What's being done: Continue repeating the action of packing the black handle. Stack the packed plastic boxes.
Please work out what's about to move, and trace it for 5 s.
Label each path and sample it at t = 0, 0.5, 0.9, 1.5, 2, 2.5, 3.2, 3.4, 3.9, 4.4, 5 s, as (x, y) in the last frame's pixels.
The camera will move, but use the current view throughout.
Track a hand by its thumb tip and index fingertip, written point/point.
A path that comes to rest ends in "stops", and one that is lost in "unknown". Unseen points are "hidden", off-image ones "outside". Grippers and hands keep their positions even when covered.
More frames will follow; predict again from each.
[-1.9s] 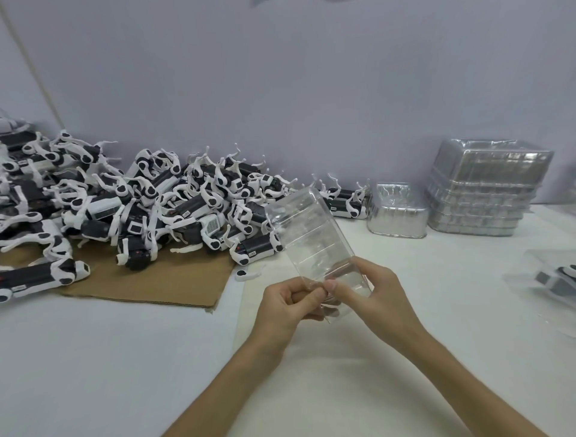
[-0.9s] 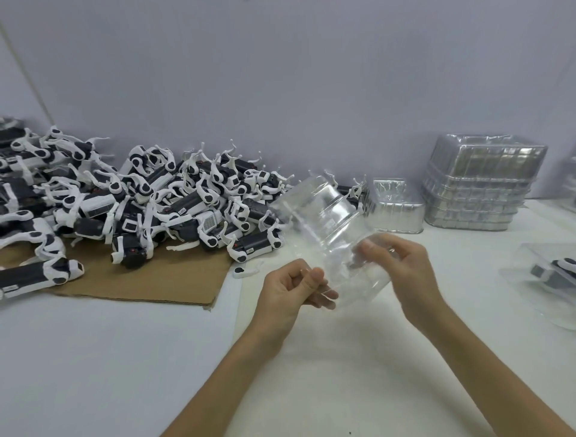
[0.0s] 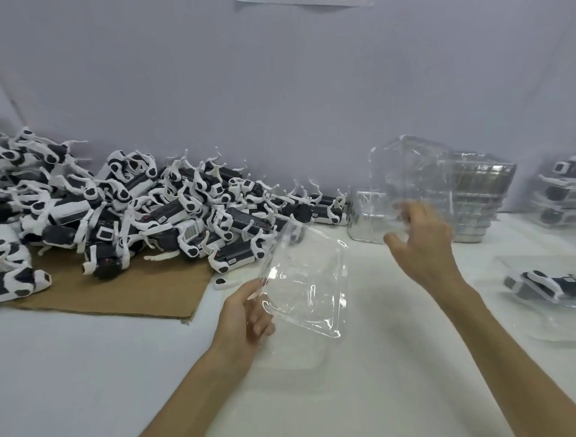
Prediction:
clear plastic tray: (304, 287) (306, 292) (308, 288) (343, 319) (340, 358) (308, 302) (312, 305) (311, 305) (323, 313) stops
clear plastic tray: (411, 185) (378, 198) (382, 204) stops
clear plastic tray: (411, 183) (378, 196) (382, 202) stops
black and white robot dog toy: (239, 253) (239, 253) (239, 253) (239, 253) (239, 253) (239, 253) (242, 258) (233, 264) (296, 242) (365, 226) (332, 265)
left hand: (268, 282)/(268, 287) (270, 288)/(279, 281) (271, 283)/(279, 283) (303, 300)/(311, 310) (274, 263)/(282, 268) (256, 270)/(249, 272) (231, 272)/(231, 276) (215, 261)/(219, 269) (304, 298)/(306, 296) (265, 275)/(264, 254) (284, 288)/(284, 276)
right hand: (389, 234)/(392, 212) (374, 211)/(372, 191) (334, 246)/(329, 240) (322, 312)/(318, 302) (319, 371)/(298, 333) (337, 272)/(333, 259) (323, 297)/(328, 303) (330, 287)/(331, 294) (325, 276)/(326, 234) (354, 249)/(367, 218) (340, 275)/(340, 248)

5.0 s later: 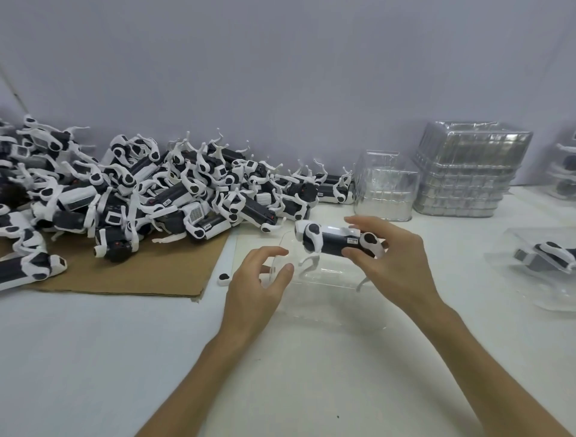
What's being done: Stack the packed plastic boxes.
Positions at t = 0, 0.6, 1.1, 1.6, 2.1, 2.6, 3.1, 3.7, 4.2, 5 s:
clear plastic tray: (328, 284) (328, 287) (331, 284) (332, 282) (322, 261) (314, 259) (316, 261) (316, 259) (316, 261) (311, 277)
black and white robot dog toy: (337, 241) (332, 258) (331, 259) (328, 259) (322, 247) (314, 242) (314, 243) (312, 248) (311, 248) (310, 260)
left hand: (289, 265)/(289, 253) (288, 265)/(290, 254) (292, 273)/(292, 251) (308, 268)/(307, 248) (296, 272)/(261, 218) (290, 270)/(261, 230) (296, 273)/(247, 226) (288, 259)/(272, 239) (288, 257)/(272, 241) (272, 254)/(257, 237)
right hand: (345, 251)/(345, 224) (346, 263)/(336, 247) (345, 260)/(339, 251) (346, 260)/(343, 256) (341, 236)/(368, 202) (351, 258)/(355, 221) (345, 250)/(355, 215) (344, 248)/(355, 211) (343, 245)/(354, 213) (358, 234)/(364, 208)

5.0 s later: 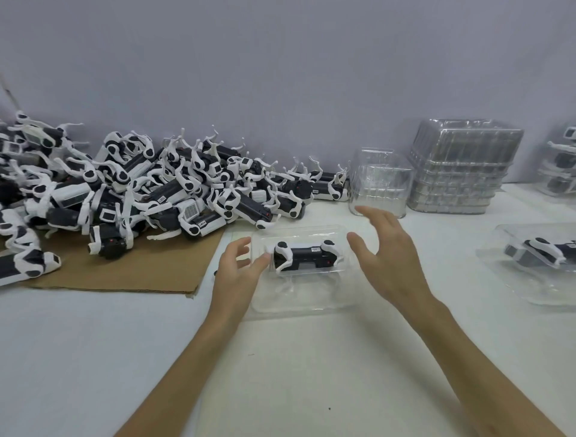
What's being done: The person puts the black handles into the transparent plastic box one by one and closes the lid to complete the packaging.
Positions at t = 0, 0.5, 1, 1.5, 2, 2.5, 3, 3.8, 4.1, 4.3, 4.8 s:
clear plastic tray: (303, 272) (317, 274) (418, 278) (491, 282) (501, 272) (522, 270) outside (553, 252) (542, 252) stops
clear plastic tray: (382, 176) (382, 176) (382, 176) (382, 176) (382, 176) (382, 176) (382, 176) (376, 161) (353, 167) (306, 208) (298, 225)
clear plastic tray: (382, 174) (382, 174) (382, 174) (382, 174) (382, 174) (382, 174) (382, 174) (377, 160) (357, 166) (310, 207) (301, 224)
black and white robot dog toy: (304, 256) (313, 260) (410, 264) (487, 271) (495, 261) (518, 258) outside hidden hidden hidden (563, 249)
left hand: (266, 250)/(252, 234) (276, 255)/(269, 241) (279, 268)/(291, 259) (282, 272)/(292, 266) (284, 274)/(294, 267) (283, 274)/(295, 269) (285, 278)/(300, 273) (285, 278)/(297, 275) (290, 259)/(303, 263) (271, 237)/(295, 246) (293, 257)/(297, 257)
right hand: (351, 230)/(357, 204) (311, 259)/(309, 259) (332, 264)/(313, 265) (400, 258)/(384, 231) (406, 238)/(386, 230) (418, 249)/(411, 245) (490, 236)/(479, 231) (391, 163)/(382, 148) (365, 198)/(363, 170) (323, 262)/(324, 236) (304, 294)/(299, 266)

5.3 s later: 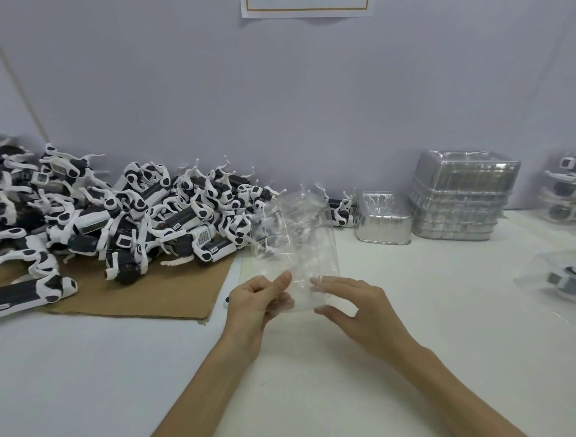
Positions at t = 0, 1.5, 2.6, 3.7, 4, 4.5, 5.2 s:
clear plastic tray: (288, 250) (272, 250) (322, 306) (330, 331) (330, 331) (330, 331) (340, 334)
clear plastic tray: (306, 250) (385, 201) stops
black and white robot dog toy: (260, 234) (260, 234) (260, 234) (324, 240) (319, 266) (300, 242) (339, 266)
left hand: (292, 278)/(274, 295) (237, 273)/(247, 292) (279, 292)/(279, 265) (293, 295)/(287, 263) (295, 300)/(286, 244) (289, 268)/(283, 254) (305, 302)/(295, 272)
right hand: (318, 308)/(312, 284) (319, 260)/(328, 242) (317, 244)/(312, 246) (368, 227)/(380, 224) (361, 241)/(373, 236) (369, 238)/(344, 225) (355, 255)/(349, 248)

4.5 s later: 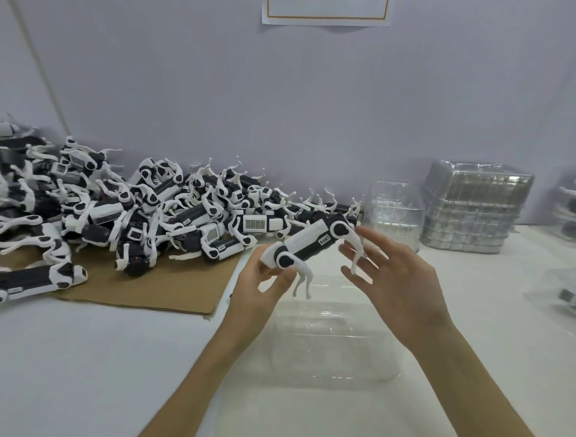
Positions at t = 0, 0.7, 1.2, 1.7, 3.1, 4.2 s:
clear plastic tray: (335, 333) (345, 336) (340, 329) (332, 325) (320, 297) (318, 285)
black and white robot dog toy: (309, 241) (346, 268) (336, 288) (330, 291) (324, 279) (320, 273)
left hand: (297, 267)/(291, 253) (311, 302)/(301, 272) (292, 290)/(295, 273) (279, 277)/(290, 266) (281, 271)/(274, 244) (303, 279)/(266, 248)
right hand: (379, 241)/(354, 227) (363, 258)/(357, 251) (352, 272)/(345, 270) (349, 279)/(338, 276) (358, 282)/(349, 274) (352, 273)/(356, 253)

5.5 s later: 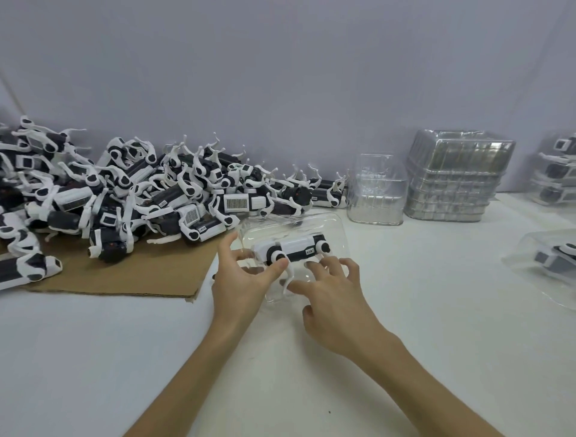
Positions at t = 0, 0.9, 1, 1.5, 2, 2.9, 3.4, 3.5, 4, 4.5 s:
clear plastic tray: (295, 257) (296, 256) (294, 255) (291, 245) (303, 285) (363, 282) (412, 277) (435, 279) (541, 286) outside
black and white robot dog toy: (295, 249) (296, 247) (294, 245) (288, 237) (301, 276) (367, 267) (405, 264) (427, 265) (539, 273) outside
left hand: (289, 259)/(241, 228) (293, 258)/(243, 225) (288, 255)/(240, 226) (270, 242)/(240, 221) (278, 255)/(266, 250) (273, 251)/(291, 251) (255, 251)/(272, 252) (259, 252)/(274, 253) (262, 255)/(273, 254) (263, 256)/(274, 256)
right hand: (308, 301)/(281, 277) (299, 294)/(283, 273) (301, 297)/(278, 269) (279, 300)/(283, 273) (306, 268)/(296, 260) (306, 262)/(293, 225) (314, 255)/(342, 225) (332, 252)/(362, 225) (444, 271)/(434, 255) (527, 273)/(509, 264)

